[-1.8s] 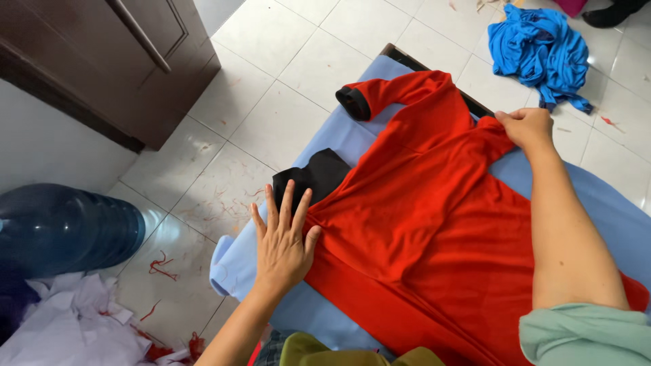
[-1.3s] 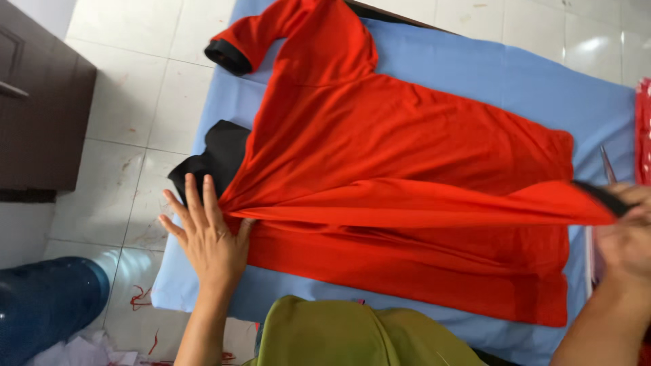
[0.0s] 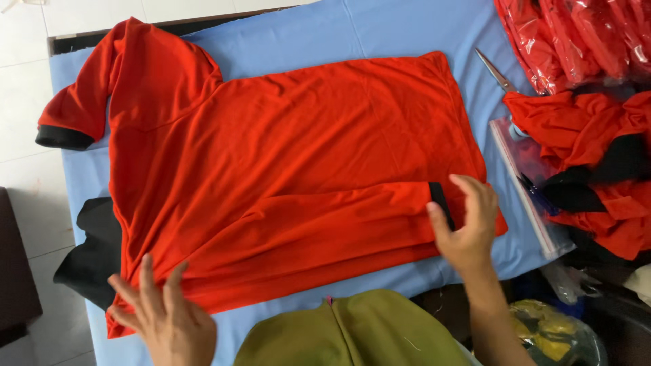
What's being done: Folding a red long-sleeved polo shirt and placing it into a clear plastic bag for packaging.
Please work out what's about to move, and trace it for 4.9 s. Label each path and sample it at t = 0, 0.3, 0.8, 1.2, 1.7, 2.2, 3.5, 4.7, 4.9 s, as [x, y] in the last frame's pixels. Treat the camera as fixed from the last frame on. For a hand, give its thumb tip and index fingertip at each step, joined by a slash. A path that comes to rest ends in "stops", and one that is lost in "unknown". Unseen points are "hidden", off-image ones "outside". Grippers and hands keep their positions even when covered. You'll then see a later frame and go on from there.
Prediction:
red long-sleeved polo shirt with black collar: [280, 178] [281, 178] [296, 176] [279, 181] [280, 188] [271, 195] [234, 207] [217, 220] [253, 205]
loose red thread: hidden hidden [144, 330] [144, 330] [144, 330] [144, 330] outside hidden hidden
left hand: [175, 315]/[184, 275] [171, 245]/[137, 226] [117, 221]/[93, 222] [81, 274]/[79, 305] [235, 268]/[239, 252] [223, 280]/[191, 271] outside [140, 321]/[117, 311] [158, 319]/[137, 306]
right hand: [434, 208]/[455, 183] [442, 203]/[459, 172] [446, 183]/[460, 157] [451, 180]/[462, 155] [448, 179]/[459, 154] [448, 181]/[461, 156] [125, 336]/[148, 331] [267, 189]/[262, 165] [420, 175]/[422, 168]

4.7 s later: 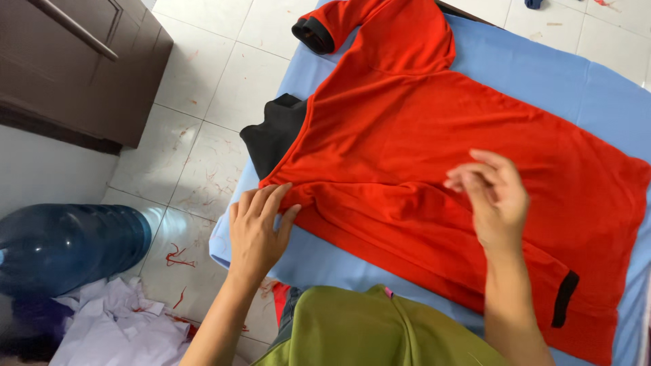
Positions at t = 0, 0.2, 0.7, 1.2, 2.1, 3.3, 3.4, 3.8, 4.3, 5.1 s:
red long-sleeved polo shirt with black collar: [442, 178] [465, 185] [456, 173] [449, 181] [479, 203] [469, 183] [469, 186] [462, 191] [473, 203] [444, 212]
left hand: [293, 208]/[286, 190] [299, 216]/[295, 196] [252, 197]/[246, 202] [245, 200]/[237, 209] [338, 200]/[334, 161] [316, 104]/[310, 107] [318, 105]/[293, 111] [372, 48]/[351, 42] [314, 94]/[318, 90] [294, 104]/[309, 92]
right hand: [470, 180]/[477, 159] [592, 262]/[597, 257] [617, 349]/[622, 350] [606, 352]/[612, 357] [622, 333]/outside [635, 173]/[641, 169] [636, 178]/[641, 169] [636, 180]/[642, 172] outside [644, 168]/[643, 165]

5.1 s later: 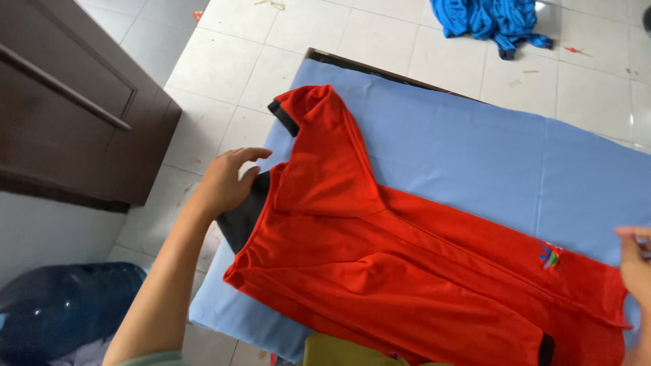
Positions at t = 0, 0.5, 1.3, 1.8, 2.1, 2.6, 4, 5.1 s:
red long-sleeved polo shirt with black collar: [407, 269] [366, 254] [407, 279] [412, 277] [409, 279] [402, 271] [397, 279] [415, 289]
left hand: [259, 176]/[273, 165] [276, 183]/[289, 165] [272, 164]/[288, 161] [282, 165]/[284, 161] [263, 154]/[274, 160] [286, 166]/[275, 173] [356, 236]/[356, 208] [282, 165]/[281, 163]
right hand: [602, 213]/[602, 210] [313, 129]/[324, 116] outside outside/[313, 325] outside/[303, 362] [365, 365]/[353, 354] [602, 363]/[609, 328] [565, 298]/[604, 285]

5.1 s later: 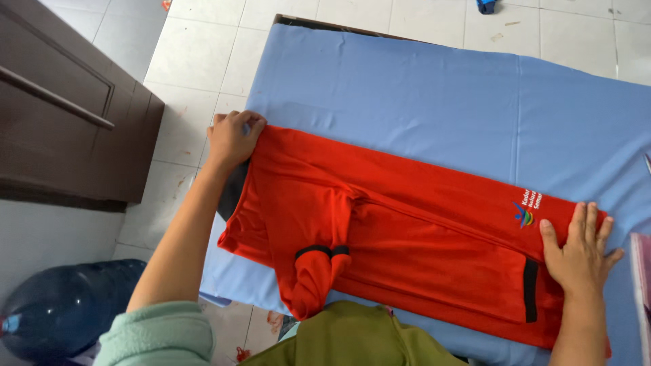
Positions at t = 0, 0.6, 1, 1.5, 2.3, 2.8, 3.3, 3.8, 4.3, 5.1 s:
red long-sleeved polo shirt with black collar: [402, 234] [390, 238] [383, 227] [391, 237] [381, 225] [378, 231] [376, 226] [394, 219] [399, 227] [383, 220]
left hand: [261, 129]/[261, 128] [264, 124]/[254, 112] [296, 172]/[295, 133] [251, 155]/[264, 150] [288, 179]/[293, 188] [295, 207]/[297, 196] [268, 228]/[297, 222] [276, 216]/[270, 227] [375, 253]/[374, 206] [522, 302]/[553, 263]
right hand: [547, 227]/[585, 211] [545, 227]/[590, 213] [559, 243]/[605, 226] [456, 259]/[467, 236] [448, 221]/[461, 206] [531, 228]/[510, 205] [488, 345]/[516, 345] [404, 122]/[379, 108] [350, 145]/[359, 107] [576, 267]/[606, 283]

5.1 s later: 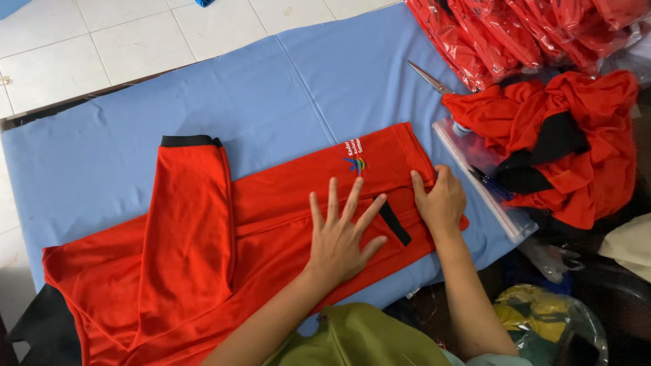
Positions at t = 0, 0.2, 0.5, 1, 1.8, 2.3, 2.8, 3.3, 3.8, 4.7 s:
red long-sleeved polo shirt with black collar: [249, 254] [248, 254] [220, 264] [217, 262] [229, 260] [137, 332] [136, 308] [154, 297] [145, 309] [201, 243]
left hand: [383, 246]/[381, 202] [388, 236]/[387, 197] [343, 195]/[346, 180] [344, 188]/[319, 173] [371, 187]/[357, 176] [178, 216]/[197, 209] [62, 261]/[63, 252] [66, 256]/[64, 257] [38, 264]/[30, 267] outside/[20, 261]
right hand: [413, 180]/[438, 177] [415, 179]/[432, 189] [365, 208]/[364, 185] [347, 175]/[342, 151] [360, 267]/[375, 261] [196, 360]/[164, 327] outside outside outside [321, 159]/[303, 146]

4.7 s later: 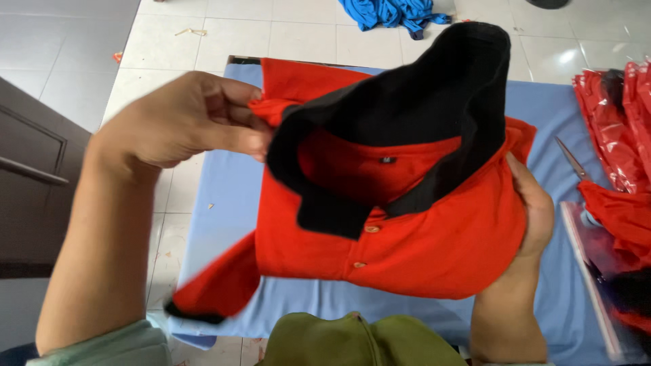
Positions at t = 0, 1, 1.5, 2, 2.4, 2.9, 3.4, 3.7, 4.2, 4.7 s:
red long-sleeved polo shirt with black collar: [387, 183] [393, 216] [396, 222] [399, 224] [399, 220] [393, 223] [391, 219] stops
left hand: [263, 147]/[280, 138] [379, 271]/[374, 246] [381, 285]/[377, 282] [353, 165]/[343, 161] [340, 232]/[308, 203] [284, 253]/[276, 237] [297, 258]/[281, 247] [347, 268]/[338, 246] [362, 308]/[368, 268] [369, 168]/[360, 143]
right hand: [487, 169]/[471, 154] [455, 248]/[461, 267] [462, 269]/[465, 286] [462, 176]/[464, 186] [444, 179]/[448, 182] [326, 217]/[317, 204] [316, 210]/[316, 211] [320, 199]/[318, 199] [347, 229]/[350, 223] [414, 158]/[422, 152]

